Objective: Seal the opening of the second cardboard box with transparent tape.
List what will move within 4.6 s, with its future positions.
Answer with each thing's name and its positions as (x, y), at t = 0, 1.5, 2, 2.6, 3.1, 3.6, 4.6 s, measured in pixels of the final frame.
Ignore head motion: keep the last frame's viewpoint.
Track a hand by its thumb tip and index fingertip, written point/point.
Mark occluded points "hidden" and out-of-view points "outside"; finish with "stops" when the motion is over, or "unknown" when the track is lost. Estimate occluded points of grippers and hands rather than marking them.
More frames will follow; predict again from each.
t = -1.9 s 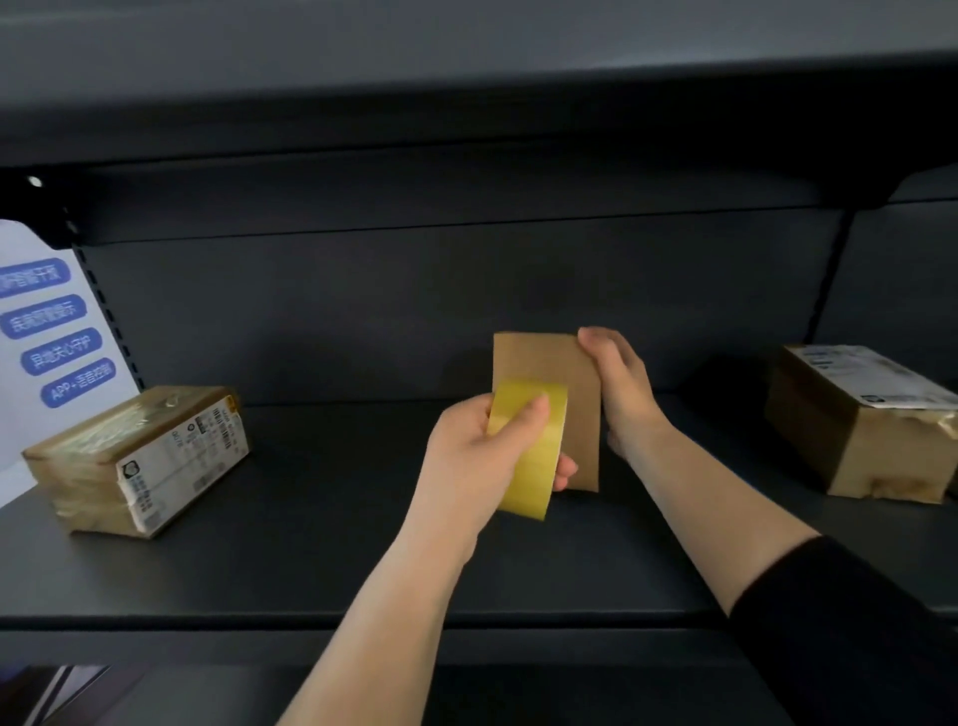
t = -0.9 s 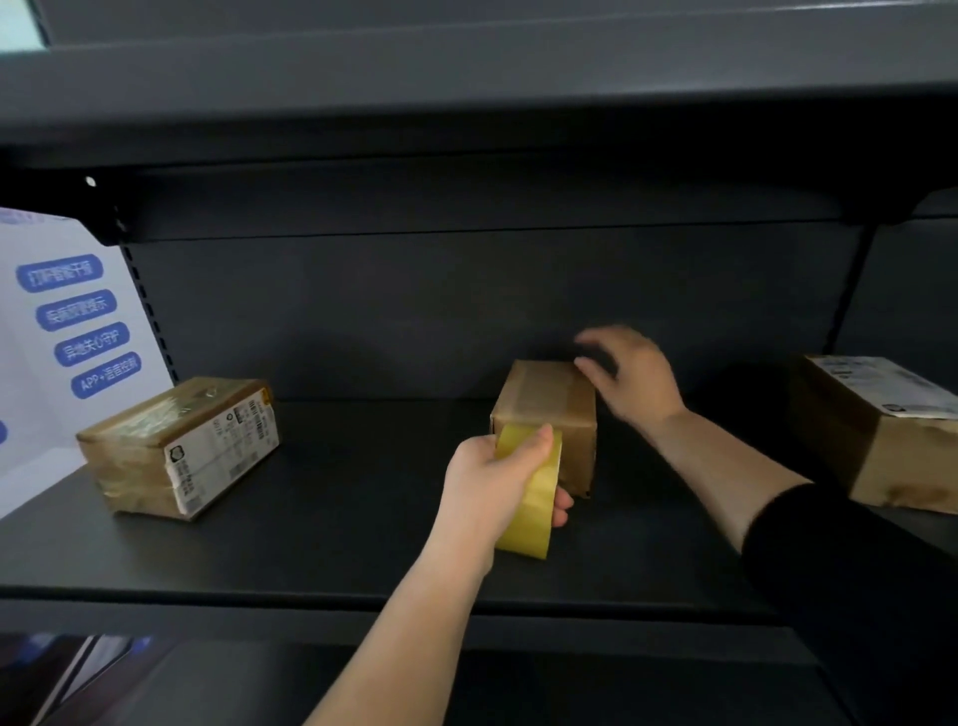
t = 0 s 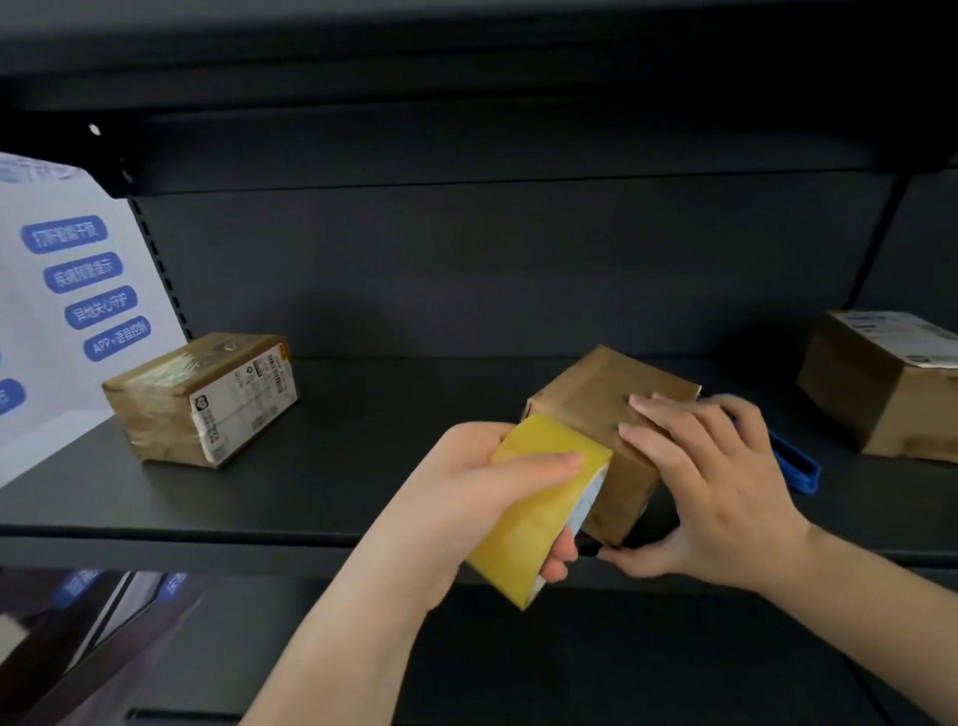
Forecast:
yellowish tape roll: (539, 509) (513, 280) (552, 329) (545, 330) (543, 380) (541, 421) (537, 439)
small brown cardboard box: (614, 434) (542, 342) (565, 358) (548, 335) (544, 320) (543, 341) (544, 336)
left hand: (593, 459)/(583, 477) (539, 208)/(545, 240) (579, 273)/(584, 301) (592, 284)/(590, 303) (574, 326)/(570, 344) (561, 366)/(561, 382) (549, 375)/(562, 399)
right hand: (596, 549)/(621, 417) (546, 362)/(547, 282) (572, 297)/(568, 293) (572, 278)/(549, 316) (562, 270)/(562, 322) (558, 282)/(552, 333) (506, 327)/(522, 303)

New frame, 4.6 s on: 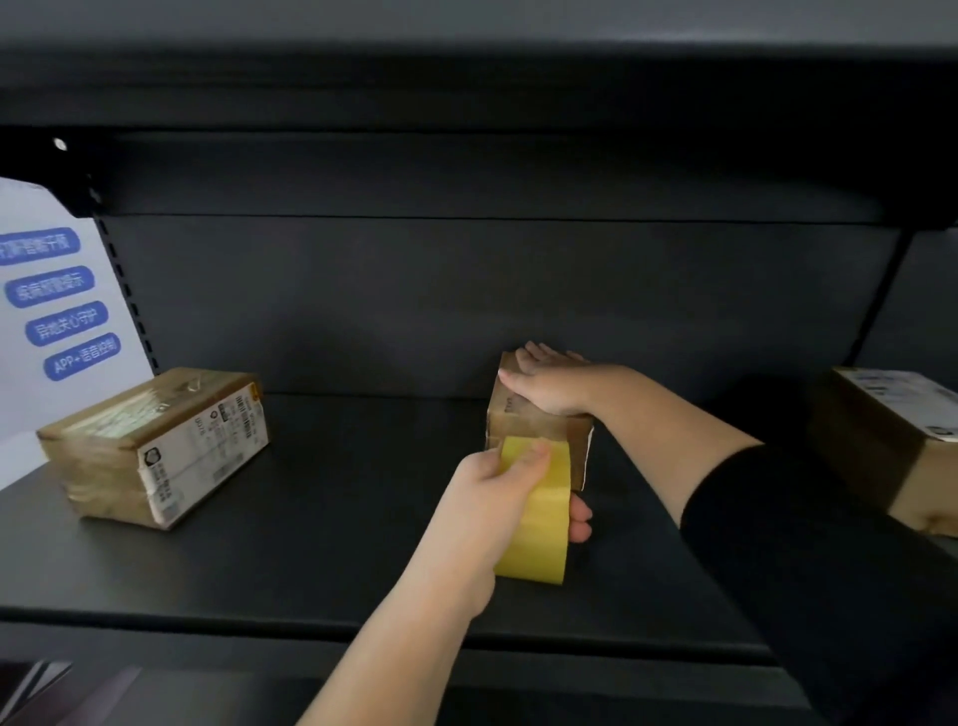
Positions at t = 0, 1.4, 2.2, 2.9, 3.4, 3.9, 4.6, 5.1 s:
yellowish tape roll: (534, 510) (545, 521) (547, 523) (547, 517) (537, 517) (533, 519) (336, 471) (655, 487)
small brown cardboard box: (540, 419) (540, 419) (540, 419) (540, 419) (540, 419) (540, 419) (455, 457) (428, 466)
blue utility knife: (780, 506) (780, 506) (615, 424) (610, 418) (714, 461) (680, 486) (680, 486) (741, 503)
left hand: (549, 437)/(564, 465) (561, 435)/(548, 389) (557, 442)/(545, 392) (569, 437)/(549, 393) (554, 430)/(547, 390) (558, 437)/(545, 388) (335, 359)/(348, 329) (584, 379)/(568, 362)
right hand: (499, 370)/(516, 343) (674, 368)/(686, 387) (605, 423)/(573, 385) (603, 417)/(570, 391) (682, 458)/(664, 457) (533, 404)/(525, 352) (423, 479)/(423, 403) (750, 513)/(726, 466)

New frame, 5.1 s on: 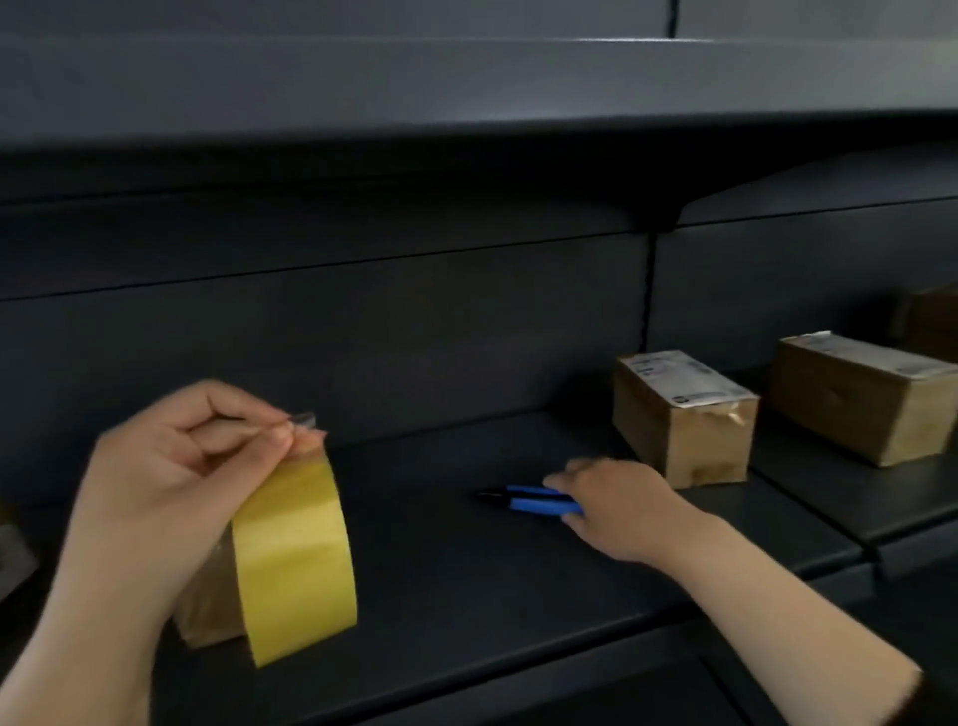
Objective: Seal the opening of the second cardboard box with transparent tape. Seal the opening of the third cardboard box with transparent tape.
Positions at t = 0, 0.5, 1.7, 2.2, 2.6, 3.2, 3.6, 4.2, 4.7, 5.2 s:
yellowish tape roll: (295, 554) (524, 494) (546, 492) (546, 492) (546, 492) (546, 492) (490, 516) (621, 430) (858, 447) (811, 390)
cardboard box with white shipping label: (684, 418) (684, 418) (695, 416) (754, 358) (776, 358) (761, 420) (780, 388) stops
blue utility knife: (548, 501) (873, 344) hidden (918, 417) stops
left hand: (298, 439)/(287, 423) (470, 421)/(491, 429) (647, 388)/(615, 391) (699, 389)/(652, 361) (648, 378)/(654, 369) (615, 415)/(627, 404) (520, 447)/(458, 454) (566, 362)/(587, 365) (772, 348)/(771, 338) (837, 447)/(780, 431)
right hand: (555, 509)/(536, 468) (850, 340)/(840, 303) (694, 367)/(672, 382) (710, 438)/(733, 337) (723, 454)/(736, 393) (680, 455)/(672, 423) (708, 444)/(678, 424) (733, 412)/(702, 379) (780, 385)/(728, 379) (715, 312)/(730, 335)

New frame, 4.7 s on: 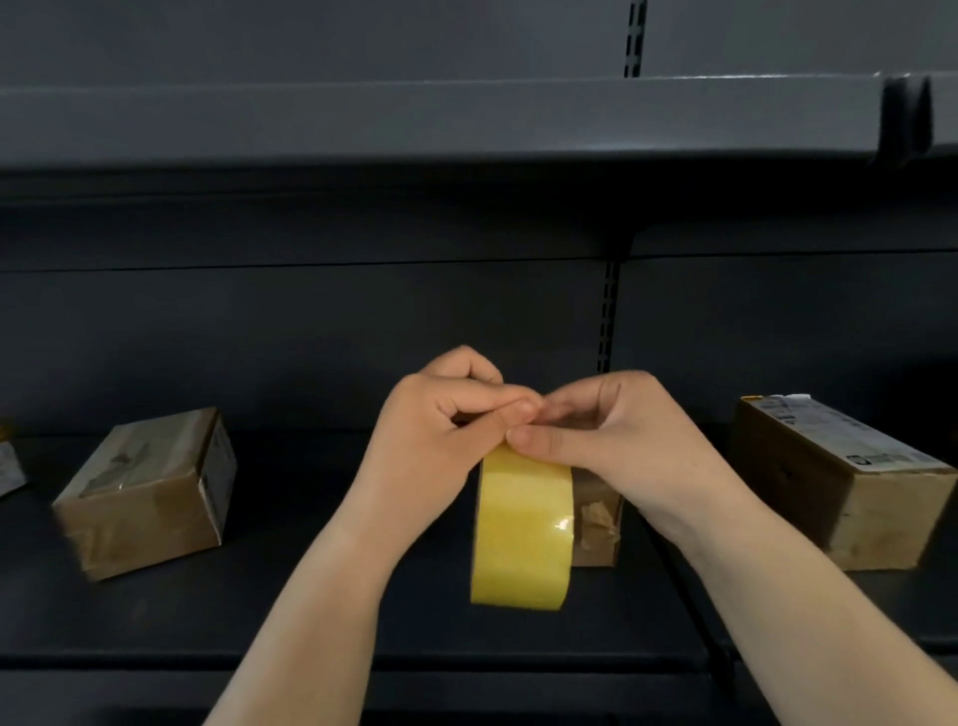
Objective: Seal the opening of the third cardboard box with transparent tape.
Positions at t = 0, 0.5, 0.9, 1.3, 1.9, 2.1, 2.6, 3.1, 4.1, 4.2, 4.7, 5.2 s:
yellowish tape roll: (524, 524) (530, 453) (544, 436) (573, 515) (581, 544) (575, 545) (559, 549) (551, 545) (523, 576) (518, 581) (457, 704) outside
cardboard box with white shipping label: (594, 516) (594, 516) (594, 516) (594, 516) (594, 516) (594, 516) (594, 516) (594, 516) (518, 476) (518, 480) (515, 553) (572, 568)
left hand: (537, 401)/(559, 390) (573, 522)/(555, 493) (581, 432)/(585, 428) (589, 456)/(605, 466) (588, 485)/(609, 493) (579, 480)/(600, 492) (568, 498)/(588, 507) (561, 500)/(582, 510) (536, 525)/(556, 534) (534, 530)/(552, 542) (486, 605)/(517, 633) (512, 629)/(537, 611)
right hand: (511, 442)/(500, 427) (540, 354)/(544, 380) (534, 307)/(540, 323) (538, 353)/(547, 360) (551, 377)/(560, 391) (549, 385)/(560, 396) (560, 406)/(564, 409) (554, 421)/(527, 425) (559, 559)/(535, 453) (560, 576)/(534, 452) (547, 711)/(527, 506) (577, 646)/(554, 493)

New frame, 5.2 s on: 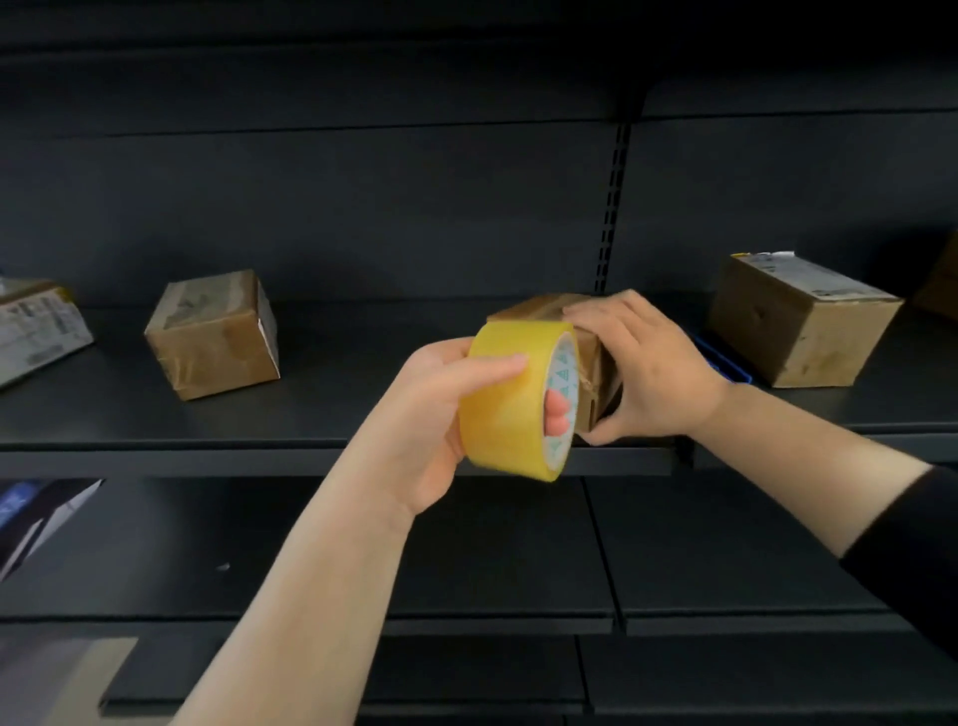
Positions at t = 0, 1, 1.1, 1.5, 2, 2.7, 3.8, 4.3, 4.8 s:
yellowish tape roll: (519, 398) (526, 343) (532, 349) (516, 320) (529, 365) (508, 383) (489, 327) (502, 330) (491, 319)
cardboard box with white shipping label: (576, 352) (535, 293) (534, 288) (526, 283) (545, 292) (516, 319) (521, 270) (518, 276) (509, 268)
left hand: (536, 357)/(552, 362) (549, 285)/(563, 314) (549, 295)/(563, 322) (541, 278)/(544, 292) (554, 320)/(559, 343) (533, 331)/(538, 358) (506, 265)/(530, 301) (522, 265)/(541, 299) (523, 259)/(534, 289)
right hand: (575, 430)/(562, 314) (558, 283)/(546, 262) (560, 273)/(552, 263) (551, 227)/(539, 262) (564, 223)/(551, 262) (538, 324)/(515, 300) (540, 326)/(546, 248) (543, 277)/(543, 265) (536, 231)/(515, 269)

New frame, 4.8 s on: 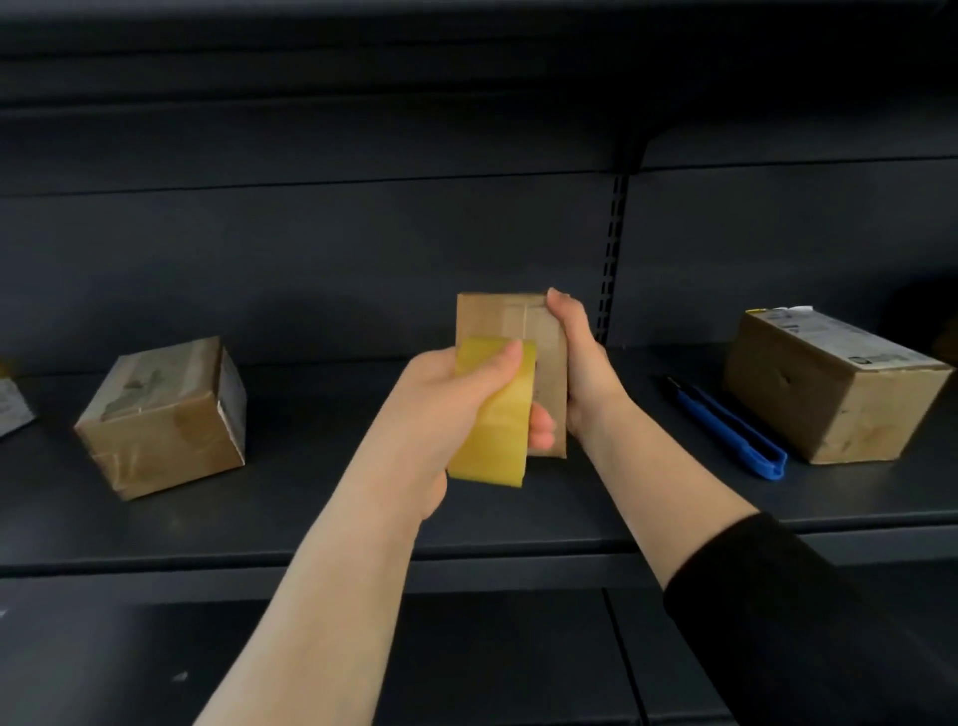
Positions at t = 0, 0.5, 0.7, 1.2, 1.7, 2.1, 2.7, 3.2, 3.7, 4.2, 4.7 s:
yellowish tape roll: (493, 412) (492, 443) (490, 476) (499, 473) (504, 472) (498, 488) (501, 468) (497, 477) (512, 478) (514, 478) (506, 473)
cardboard box with white shipping label: (515, 359) (503, 353) (499, 361) (484, 370) stops
blue utility knife: (729, 428) (729, 428) (729, 428) (729, 428) (729, 428) (729, 428) (729, 428) (700, 385) (589, 386) (580, 398) (649, 426)
left hand: (528, 340)/(543, 374) (524, 365)/(533, 402) (519, 400)/(525, 433) (524, 398)/(527, 429) (518, 397)/(536, 431) (515, 418)/(514, 434) (517, 380)/(498, 360) (510, 398)/(492, 358) (518, 394)/(490, 354) (514, 403)/(491, 355) (515, 392)/(485, 351)
right hand: (538, 295)/(512, 331) (532, 277)/(523, 327) (529, 283)/(521, 330) (521, 314)/(553, 315) (468, 328)/(484, 317) (465, 316)/(478, 320) (650, 293)/(657, 301) (671, 408)/(686, 390) (590, 381)/(561, 355) (583, 392)/(542, 362) (640, 426)/(617, 417)

